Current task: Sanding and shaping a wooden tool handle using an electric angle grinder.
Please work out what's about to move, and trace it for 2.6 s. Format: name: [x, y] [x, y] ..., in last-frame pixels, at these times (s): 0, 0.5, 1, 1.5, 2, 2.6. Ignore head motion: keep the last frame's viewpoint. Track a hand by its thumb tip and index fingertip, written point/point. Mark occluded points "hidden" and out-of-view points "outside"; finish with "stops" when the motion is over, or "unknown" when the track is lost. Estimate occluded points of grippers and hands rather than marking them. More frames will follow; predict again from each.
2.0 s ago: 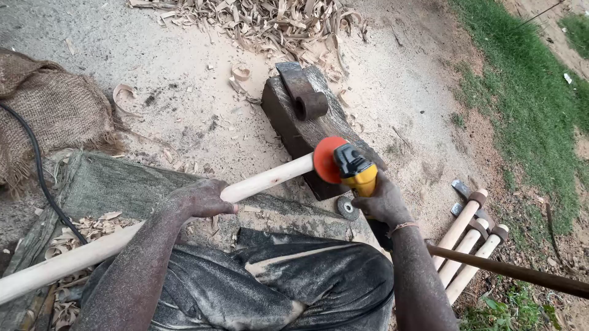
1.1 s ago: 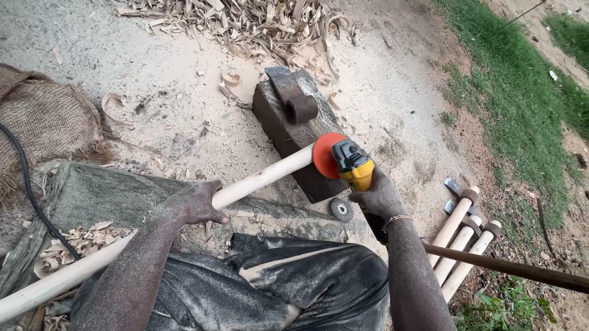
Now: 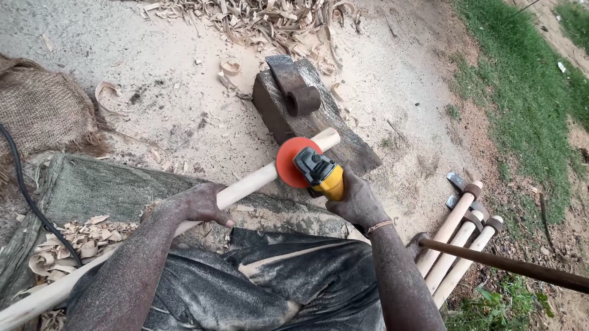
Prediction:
long pale wooden handle: [168, 230] [173, 227] [242, 177] hidden hidden [252, 182]
yellow angle grinder with orange disc: [329, 181] [340, 177] [417, 214] [411, 217] [380, 215] [400, 227]
left hand: [233, 226]/[227, 195] [225, 219]/[225, 215] [244, 195]/[239, 177] unknown
right hand: [333, 203]/[342, 176] [333, 197]/[346, 170] [407, 212]/[415, 201] [409, 217]/[406, 205] [385, 212]/[369, 203] [400, 218]/[385, 206]

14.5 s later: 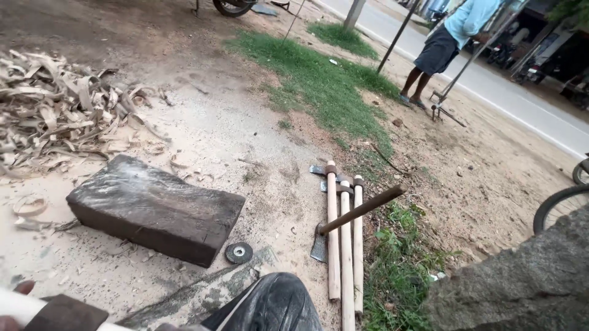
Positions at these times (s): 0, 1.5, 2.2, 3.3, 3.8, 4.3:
long pale wooden handle: [18, 307] [48, 319] outside hidden hidden [118, 284]
rusty metal axe head: [66, 316] [86, 330] [98, 323] hidden hidden [64, 273]
left hand: outside [66, 308]/[71, 291] [70, 305]/[68, 285] unknown
right hand: [166, 328]/[157, 318] outside/[159, 312] outside/[155, 322] [292, 296]/[300, 268] [373, 280]/[381, 251] outside

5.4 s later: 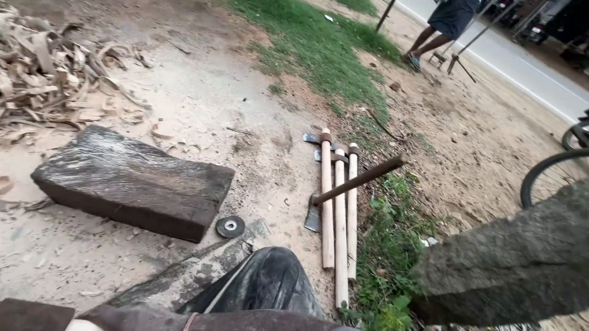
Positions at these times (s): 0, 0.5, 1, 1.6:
long pale wooden handle: hidden [93, 319] outside outside

